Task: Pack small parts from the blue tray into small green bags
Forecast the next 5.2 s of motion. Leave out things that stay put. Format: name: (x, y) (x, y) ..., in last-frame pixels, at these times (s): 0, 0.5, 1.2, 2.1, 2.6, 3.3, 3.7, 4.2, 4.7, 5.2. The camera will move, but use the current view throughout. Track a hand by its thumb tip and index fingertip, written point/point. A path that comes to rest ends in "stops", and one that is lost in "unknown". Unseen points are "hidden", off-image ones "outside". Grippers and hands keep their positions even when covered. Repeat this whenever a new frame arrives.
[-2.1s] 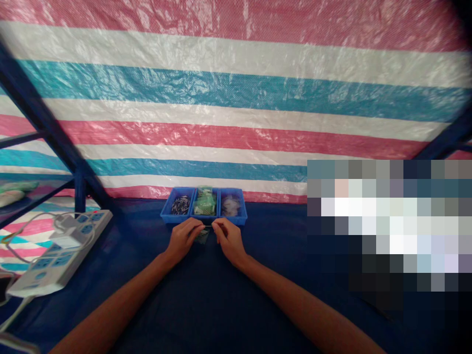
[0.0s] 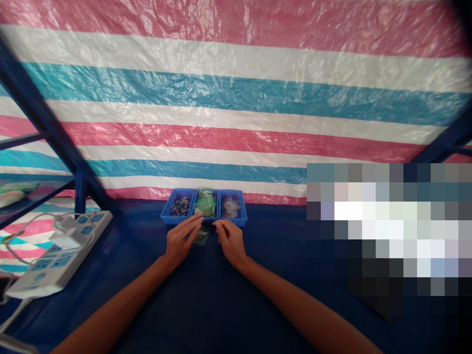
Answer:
left hand: (199, 229)/(205, 220) (198, 226)/(204, 217) (201, 229)/(206, 225) (200, 226)/(203, 218) (203, 229)/(205, 220) (204, 229)/(205, 230) (203, 230)/(203, 231) (199, 226)/(199, 230) (205, 228)/(208, 229) (204, 228)/(204, 230)
right hand: (219, 224)/(212, 227) (220, 225)/(214, 228) (219, 225)/(213, 228) (211, 231)/(207, 230) (214, 228)/(211, 230) stops

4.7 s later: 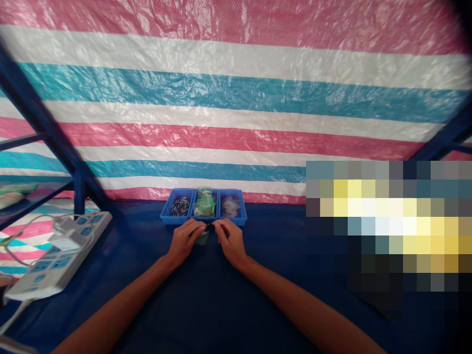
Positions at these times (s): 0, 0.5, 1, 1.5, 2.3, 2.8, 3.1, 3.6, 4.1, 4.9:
left hand: (204, 228)/(208, 229) (203, 228)/(204, 230) (202, 226)/(202, 223) (201, 227)/(202, 226) (201, 227)/(203, 226) (205, 226)/(205, 223) (200, 221)/(200, 223) (199, 223)/(203, 216) (202, 227)/(201, 219) (200, 225)/(202, 222)

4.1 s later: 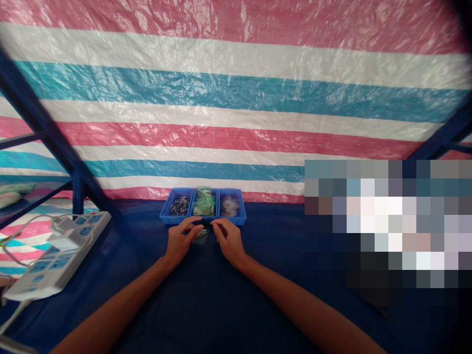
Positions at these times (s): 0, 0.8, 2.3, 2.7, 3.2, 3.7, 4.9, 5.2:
left hand: (202, 227)/(201, 219) (200, 225)/(202, 223) (201, 227)/(201, 235) (201, 229)/(204, 227) (200, 227)/(201, 222) (202, 229)/(202, 225) (200, 225)/(200, 233) (201, 226)/(200, 235)

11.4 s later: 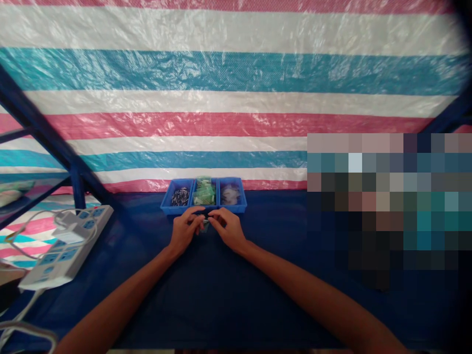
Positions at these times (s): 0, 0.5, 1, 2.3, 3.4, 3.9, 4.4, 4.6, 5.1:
small green plastic bag: (204, 227) (204, 227) (204, 227) (204, 227) (202, 224) (205, 225) (204, 222) (202, 218) (202, 216)
left hand: (204, 217)/(205, 210) (202, 216)/(203, 207) (201, 216)/(202, 217) (178, 198)/(175, 193) (203, 230)/(206, 223) (203, 232)/(207, 223) (203, 229)/(205, 226) (200, 222)/(198, 225) (197, 216)/(201, 211)

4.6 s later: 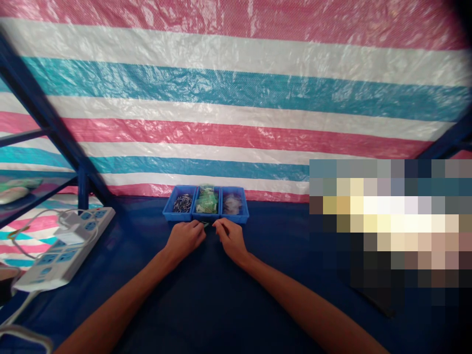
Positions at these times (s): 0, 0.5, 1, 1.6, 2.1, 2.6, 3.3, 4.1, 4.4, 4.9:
left hand: (203, 230)/(200, 233) (200, 224)/(205, 219) (205, 227)/(206, 222) (204, 224)/(207, 219) (207, 226)/(208, 220) (205, 226)/(209, 225) (205, 223)/(205, 218) (209, 228)/(210, 226) (209, 230)/(210, 230) (208, 230)/(203, 239)
right hand: (218, 223)/(213, 228) (215, 226)/(212, 227) (214, 227)/(214, 234) (215, 227)/(212, 226) (219, 225)/(215, 225) (215, 227)/(213, 229) (218, 224)/(215, 214) (218, 224)/(216, 227) (218, 224)/(216, 227) (214, 228)/(212, 229)

